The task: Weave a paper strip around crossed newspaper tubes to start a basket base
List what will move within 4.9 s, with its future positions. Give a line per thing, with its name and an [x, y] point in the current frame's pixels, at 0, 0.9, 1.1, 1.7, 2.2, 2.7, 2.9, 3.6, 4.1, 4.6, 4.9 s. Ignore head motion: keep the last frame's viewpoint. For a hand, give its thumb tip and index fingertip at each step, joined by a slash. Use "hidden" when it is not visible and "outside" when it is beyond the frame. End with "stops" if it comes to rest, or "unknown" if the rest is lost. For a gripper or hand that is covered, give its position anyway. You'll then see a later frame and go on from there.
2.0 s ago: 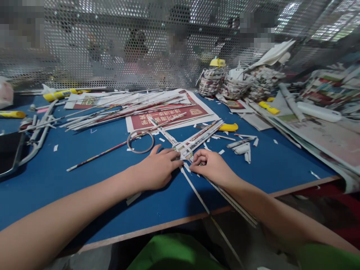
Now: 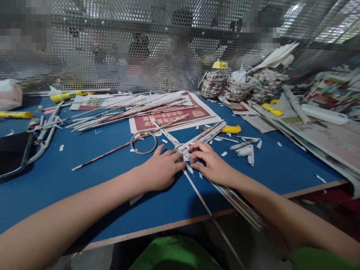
right hand: [192, 164]/[193, 166] [199, 166]/[201, 173] [193, 164]/[194, 168] [189, 161]/[190, 165] [188, 161]/[189, 165] [188, 162]/[190, 165] [187, 161]/[190, 159] [192, 169]/[192, 160] [190, 164]/[188, 167] [187, 159]/[186, 163] [190, 164]/[188, 168]

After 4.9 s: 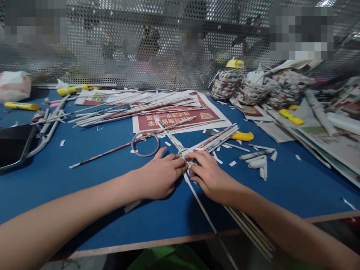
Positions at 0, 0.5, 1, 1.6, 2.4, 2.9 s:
red-patterned paper weaving tube: [128, 144] [128, 144] [128, 144] [128, 144] [128, 144] [159, 137]
thin tape roll: [145, 144] [145, 144] [145, 144] [145, 144] [145, 144] [143, 159]
left hand: [177, 180]/[190, 169] [178, 180]/[191, 169] [178, 180]/[191, 169] [178, 180]/[190, 170] [166, 151]/[174, 142] [156, 140]/[151, 141]
right hand: [193, 173]/[191, 177] [194, 173]/[190, 176] [194, 171]/[190, 175] [199, 171]/[197, 179] [210, 156]/[211, 157] [202, 157]/[201, 160]

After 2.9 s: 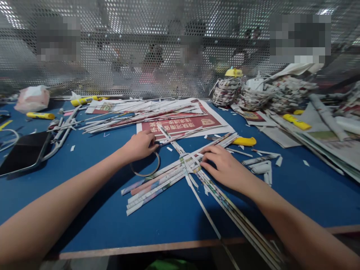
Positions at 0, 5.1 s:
red-patterned paper weaving tube: [160, 143] [237, 243]
thin tape roll: [145, 163] [137, 152]
left hand: [158, 146]/[153, 146] [185, 185]/[193, 179]
right hand: [202, 161]/[202, 165] [216, 209]/[197, 192]

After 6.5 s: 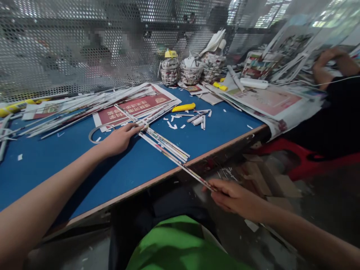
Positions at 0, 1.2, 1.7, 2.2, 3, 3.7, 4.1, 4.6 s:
crossed newspaper tube base: [141, 126] [80, 49] [112, 115] [123, 139] [124, 140] [124, 140] [118, 140] [108, 134]
white paper weaving strip: [181, 166] [211, 3] [169, 87] [169, 108] [183, 112] [168, 104] [158, 105] [151, 94]
red-patterned paper weaving tube: [190, 172] [218, 1] [175, 85] [174, 104] [188, 110] [187, 111] [181, 108] [171, 102]
left hand: [130, 135]/[144, 127] outside/[38, 6] unknown
right hand: [207, 192]/[203, 194] outside [187, 69]/[189, 69] [185, 97]/[185, 97] [221, 86]/[234, 79] [136, 125]/[133, 129] [130, 120]/[129, 124] [124, 116]/[122, 122]

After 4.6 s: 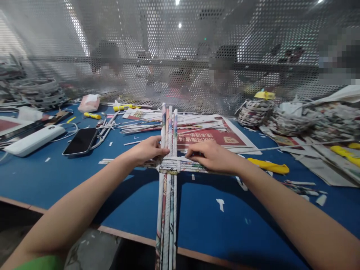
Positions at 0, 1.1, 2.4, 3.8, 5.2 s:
crossed newspaper tube base: [169, 165] [171, 174] [170, 175] [164, 156] [167, 153]
white paper weaving strip: [239, 153] [259, 175] [258, 178] [197, 152] [260, 183]
red-patterned paper weaving tube: [270, 178] [279, 193] [282, 194] [270, 167] [243, 190]
left hand: [172, 153]/[172, 147] [178, 167]/[180, 154] [181, 169]/[183, 160] [170, 145]/[168, 140] [171, 140]/[171, 135]
right hand: [192, 157]/[187, 161] [182, 168]/[186, 171] [187, 166]/[185, 170] [194, 147]/[193, 147] [181, 151]/[188, 157]

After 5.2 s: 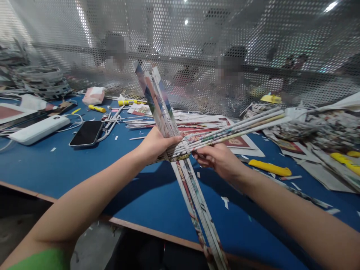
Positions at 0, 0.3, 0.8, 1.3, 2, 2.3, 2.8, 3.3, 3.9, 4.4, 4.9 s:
crossed newspaper tube base: [178, 149] [179, 147] [180, 154] [175, 164] [177, 167] [175, 164] [176, 167] [173, 158] [175, 158] [174, 159] [174, 142]
white paper weaving strip: [264, 175] [264, 175] [264, 175] [276, 183] [241, 125] [249, 158] [253, 173] [208, 160] [204, 202] [219, 208] [263, 222]
red-patterned paper weaving tube: [267, 187] [247, 226] [228, 229] [258, 229] [258, 229] [258, 229] [258, 229] [258, 229] [212, 221] [229, 229] [288, 251]
left hand: [184, 137]/[182, 132] [184, 133]/[182, 130] [188, 144]/[184, 139] [186, 155]/[183, 150] [185, 159]/[185, 152] [185, 155]/[184, 149] [186, 160]/[185, 155] [181, 149]/[179, 144] [183, 147]/[181, 144] [184, 149]/[183, 143] [186, 131]/[183, 125]
right hand: [194, 148]/[200, 154] [189, 144]/[196, 154] [190, 158]/[194, 166] [196, 159]/[195, 156] [195, 146]/[193, 148] [202, 160]/[195, 163] [205, 163]/[198, 161] [207, 154]/[206, 161] [186, 162]/[188, 174] [191, 163]/[190, 169] [189, 147]/[196, 151]

